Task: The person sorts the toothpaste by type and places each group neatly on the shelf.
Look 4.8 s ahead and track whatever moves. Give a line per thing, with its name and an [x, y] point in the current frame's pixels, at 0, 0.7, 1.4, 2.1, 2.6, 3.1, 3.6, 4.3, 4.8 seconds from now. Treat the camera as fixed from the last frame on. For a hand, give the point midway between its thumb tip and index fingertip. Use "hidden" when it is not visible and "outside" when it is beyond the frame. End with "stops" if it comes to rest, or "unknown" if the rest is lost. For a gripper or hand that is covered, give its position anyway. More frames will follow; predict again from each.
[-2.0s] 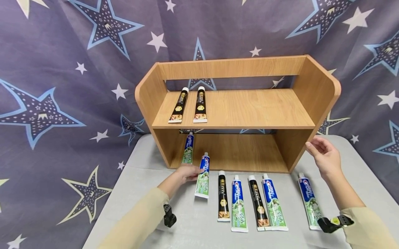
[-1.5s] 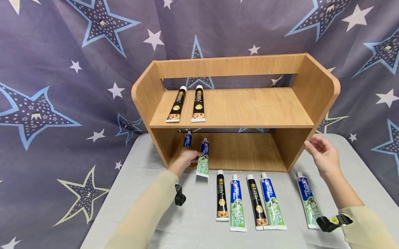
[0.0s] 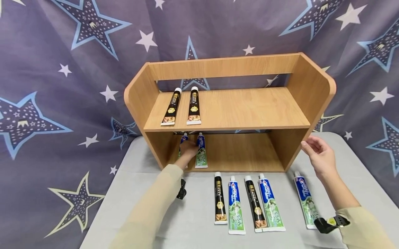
black toothpaste tube: [219, 199] [219, 199] [219, 199] [220, 198] [220, 198] [220, 198] [220, 192] [212, 186] [212, 179]
left hand: [194, 147] [198, 163] [210, 187] [215, 190] [216, 191] [216, 191] [215, 184] [209, 177] [209, 169]

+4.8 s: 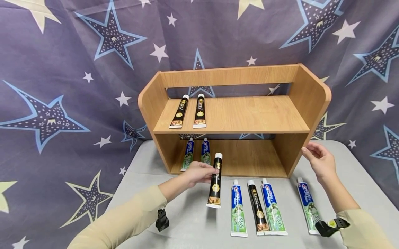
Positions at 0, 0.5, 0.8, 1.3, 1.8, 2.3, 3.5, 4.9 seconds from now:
black toothpaste tube: [216, 181] [218, 177] [219, 173] [226, 169] [230, 151] [228, 127] [225, 112] [221, 111]
left hand: [213, 170] [215, 166] [216, 162] [223, 157] [228, 140] [223, 117] [217, 102] [202, 126]

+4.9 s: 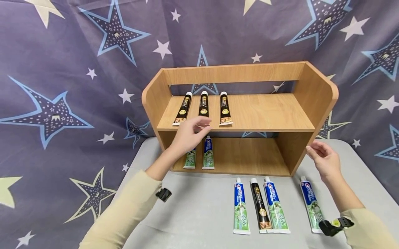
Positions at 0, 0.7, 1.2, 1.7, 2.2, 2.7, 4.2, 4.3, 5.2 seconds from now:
blue and green toothpaste tube: [241, 207] [241, 207] [241, 207] [241, 207] [241, 207] [241, 207] [238, 206] [237, 207] [230, 205]
left hand: [206, 124] [160, 144] [153, 137] [154, 133] stops
right hand: [303, 145] [302, 145] [304, 149] [297, 162] [267, 182] [248, 186] [233, 200] [233, 201] [225, 201]

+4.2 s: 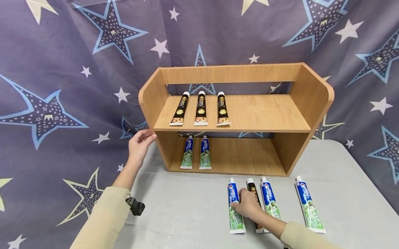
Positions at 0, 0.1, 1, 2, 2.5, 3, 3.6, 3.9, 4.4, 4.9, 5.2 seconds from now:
blue and green toothpaste tube: [235, 206] [235, 207] [227, 205] [224, 167] [224, 154] [223, 150] [220, 152] stops
right hand: [231, 200] [230, 201] [222, 201] [219, 166] [219, 155] [218, 149] [217, 152] [218, 153] [220, 154] [227, 165] [235, 173]

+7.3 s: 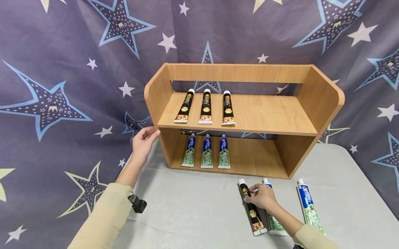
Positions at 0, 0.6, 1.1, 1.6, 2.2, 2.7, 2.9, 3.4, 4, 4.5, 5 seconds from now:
black toothpaste tube: [251, 207] [250, 202] [252, 196] [257, 188] [262, 173] [264, 152] [263, 141] [255, 123] [249, 109] stops
right hand: [243, 196] [242, 190] [244, 183] [247, 172] [252, 156] [252, 137] [251, 128] [248, 111] [247, 102] [246, 103] [256, 110]

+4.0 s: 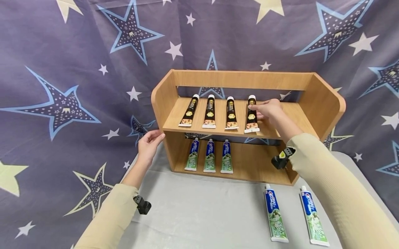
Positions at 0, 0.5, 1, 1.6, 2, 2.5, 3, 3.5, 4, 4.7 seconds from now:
blue and green toothpaste tube: [274, 214] [274, 214] [274, 214] [274, 214] [274, 214] [274, 214] [274, 214] [274, 213] [270, 212] [256, 210]
right hand: [250, 107] [249, 109] [259, 115] [271, 142] [273, 164] [271, 189] [272, 204] [270, 206] [265, 208] [252, 209]

